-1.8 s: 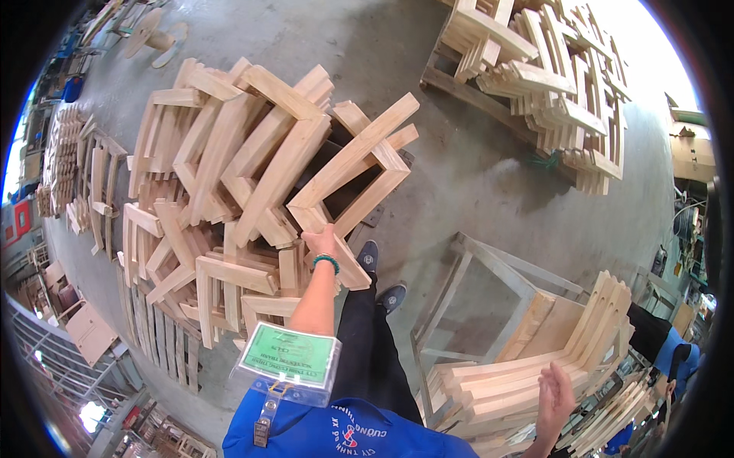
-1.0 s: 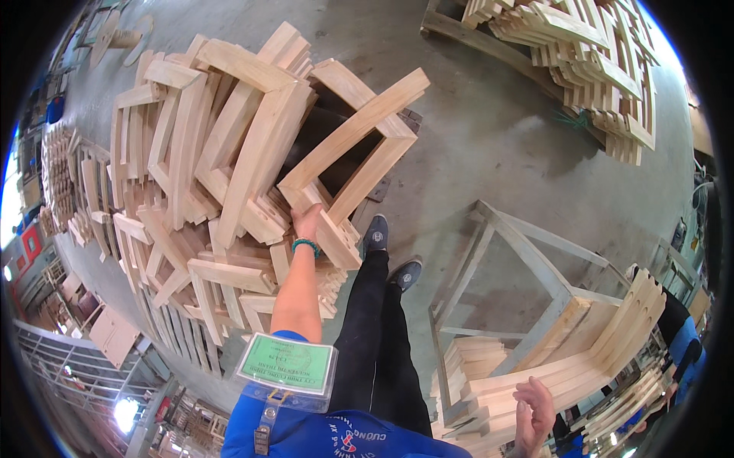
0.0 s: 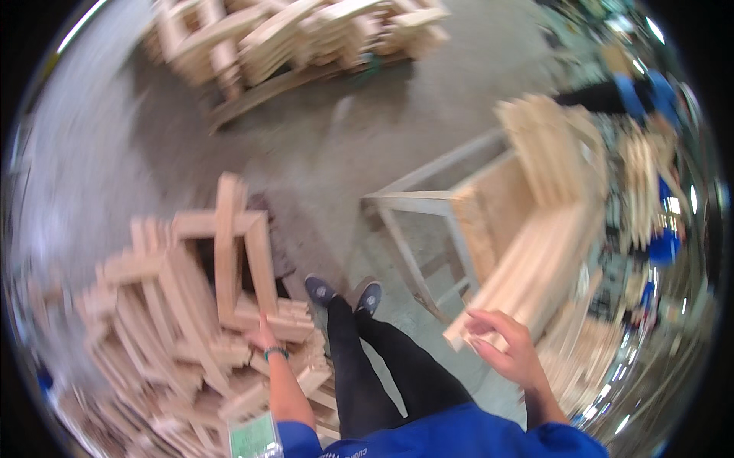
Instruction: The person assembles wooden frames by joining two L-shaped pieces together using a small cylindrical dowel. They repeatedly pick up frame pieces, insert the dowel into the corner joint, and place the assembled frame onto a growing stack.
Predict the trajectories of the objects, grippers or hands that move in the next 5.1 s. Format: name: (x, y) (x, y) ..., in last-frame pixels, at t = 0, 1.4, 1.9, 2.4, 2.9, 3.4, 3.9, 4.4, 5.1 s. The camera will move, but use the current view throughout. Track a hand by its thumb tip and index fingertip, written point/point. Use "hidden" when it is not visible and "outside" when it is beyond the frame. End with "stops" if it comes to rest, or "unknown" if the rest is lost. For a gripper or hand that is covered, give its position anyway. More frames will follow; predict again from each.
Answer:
L-shaped wooden frame piece: (227, 263) (246, 250) hidden hidden hidden hidden hidden hidden hidden
L-shaped wooden frame piece: (548, 263) (556, 249) (548, 241) (602, 121) (524, 12) outside outside outside outside
left hand: (263, 307)/(246, 322) (239, 260)/(235, 255) (266, 126)/(254, 122) (373, 45)/(361, 46) outside outside outside outside outside/(380, 3)
right hand: (478, 344)/(474, 311) (526, 269)/(535, 272) (524, 261)/(531, 264) (590, 175)/(596, 176) (543, 51)/(541, 54) (507, 7)/(487, 11) (423, 6)/outside (407, 10)/(409, 1) (414, 19)/(430, 29)

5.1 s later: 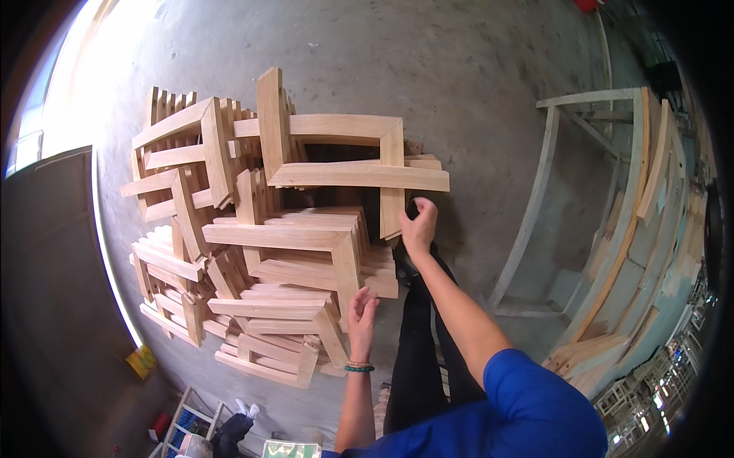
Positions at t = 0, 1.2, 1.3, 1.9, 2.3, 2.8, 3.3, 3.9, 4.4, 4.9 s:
L-shaped wooden frame piece: hidden hidden hidden hidden hidden (594, 365) (594, 365) (602, 363) (592, 350) (580, 318)
left hand: (374, 299)/(368, 287) (381, 328)/(376, 316) (380, 331)/(376, 319) (403, 345)/(392, 331) (416, 370)/(408, 345) (409, 382)/(410, 360) (442, 361)/(440, 344) (573, 374)/(578, 349) (499, 402)/(491, 375) (451, 401)/(451, 359)
right hand: (394, 211)/(418, 192) (368, 177)/(347, 159) (365, 177)/(345, 161) (393, 269)/(392, 253) (441, 353)/(444, 343) (428, 380)/(436, 372) (434, 386)/(439, 379) (579, 390)/(581, 373) (600, 388)/(601, 368) (557, 327)/(587, 271)

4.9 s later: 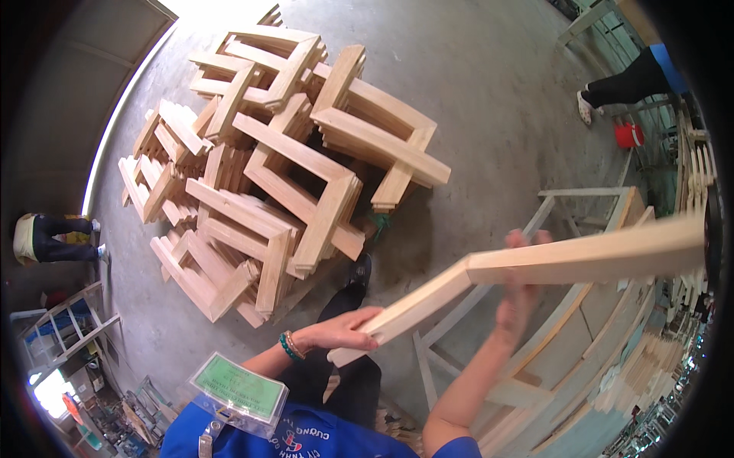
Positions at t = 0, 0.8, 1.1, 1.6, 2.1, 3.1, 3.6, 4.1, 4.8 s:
L-shaped wooden frame piece: (539, 263) (376, 86) (394, 99) (414, 100) (416, 114) (416, 114) (416, 114) hidden hidden
L-shaped wooden frame piece: hidden hidden hidden hidden (510, 434) (510, 420) (515, 424) (570, 412) (616, 333)
L-shaped wooden frame piece: hidden hidden hidden hidden (525, 432) (517, 423) (522, 428) (575, 420) (613, 350)
left hand: (380, 346)/(391, 314) (367, 208)/(379, 215) (356, 193)/(368, 211) (354, 186)/(380, 194) (355, 253)/(366, 268) (491, 365)/(491, 344) (506, 386)/(489, 379) (632, 327)/(615, 320) (654, 236)/(642, 240)
right hand: (517, 266)/(547, 240) (402, 119)/(409, 98) (424, 131)/(442, 124) (421, 135)/(434, 132) (378, 300)/(380, 290) (503, 412)/(526, 412) (504, 413)/(515, 412) (549, 406)/(554, 402) (625, 346)/(613, 356)

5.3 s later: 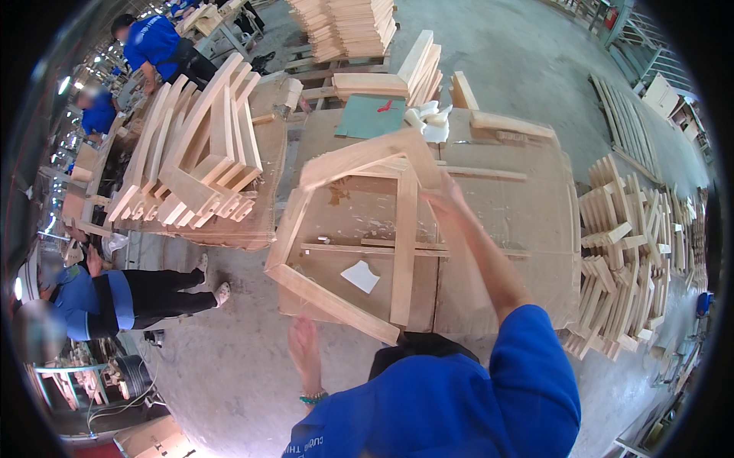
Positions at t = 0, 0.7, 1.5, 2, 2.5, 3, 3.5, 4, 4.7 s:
L-shaped wooden frame piece: (442, 206) (351, 190) (366, 189) stops
L-shaped wooden frame piece: (189, 128) (189, 128) (189, 128) (184, 134) (193, 92) (359, 25) (474, 190) (481, 224) (463, 211)
left hand: (314, 325)/(300, 314) (397, 290)/(401, 276) (322, 290)/(329, 281) (289, 280)/(297, 272) (212, 227)/(206, 214) (302, 159)/(282, 111) (455, 253)/(434, 222) (399, 277)/(398, 257) (215, 180)/(195, 164)
right hand: (425, 194)/(431, 171) (333, 231)/(349, 204) (357, 237)/(384, 202) (201, 220)/(192, 175) (174, 141)/(186, 95) (657, 168)/(597, 118) (462, 225)/(476, 202) (471, 228)/(483, 210) (455, 221)/(453, 209)

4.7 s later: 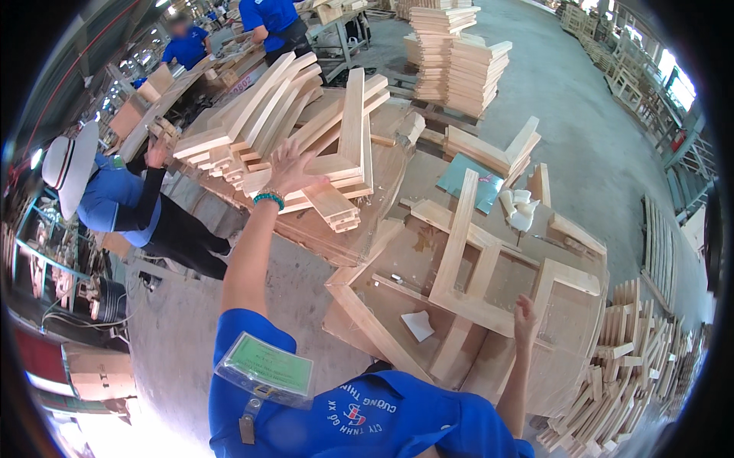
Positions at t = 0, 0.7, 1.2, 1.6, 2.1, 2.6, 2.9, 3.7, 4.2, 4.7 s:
L-shaped wooden frame piece: (351, 128) (494, 209) (532, 337) (565, 302) (573, 276) (566, 307) (593, 347) (557, 322) stops
left hand: (330, 178)/(313, 151) (397, 256)/(409, 207) (462, 340)/(494, 298) (512, 312)/(508, 312) (542, 312)/(544, 311) (518, 310)/(527, 293) (537, 379)/(563, 349) (491, 369)/(512, 346) (446, 268)/(447, 255) (314, 181)/(321, 183)
right hand: (519, 305)/(521, 294) (518, 288)/(534, 263) (541, 335)/(562, 310) (561, 355)/(585, 346) (538, 364)/(568, 340) (593, 372)/(598, 332) (602, 345)/(612, 330) (556, 329)/(552, 325) (557, 349)/(559, 344) (521, 338)/(526, 328)

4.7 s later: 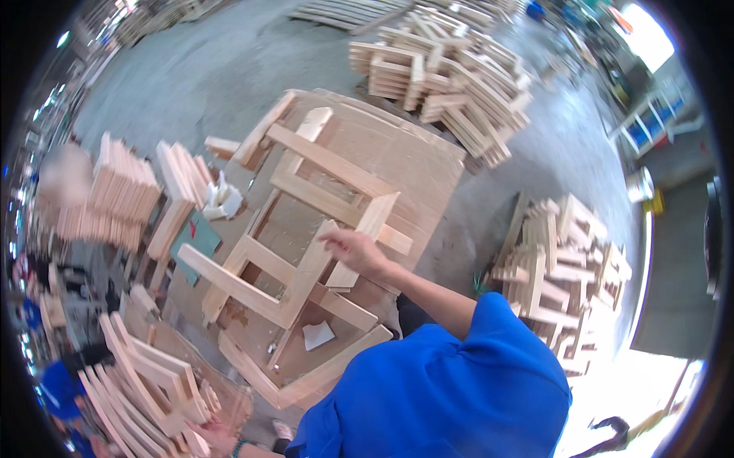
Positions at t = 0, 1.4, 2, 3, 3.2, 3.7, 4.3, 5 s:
L-shaped wooden frame piece: (143, 384) (336, 257) (352, 251) (485, 229) (500, 202) (527, 236) (559, 246) (563, 113)
left hand: (178, 418)/(181, 407) (286, 383)/(296, 360) (328, 378)/(328, 346) (370, 308)/(392, 287) (365, 258)/(398, 242) (385, 240)/(420, 224) (492, 225)/(495, 207) (550, 158)/(541, 139)
right hand: (332, 246)/(322, 238) (378, 299)/(369, 291) (424, 231)/(417, 201) (495, 183)/(485, 171) (522, 158)/(524, 141) (557, 200)/(563, 181) (562, 273)/(557, 254) (573, 122)/(564, 124)

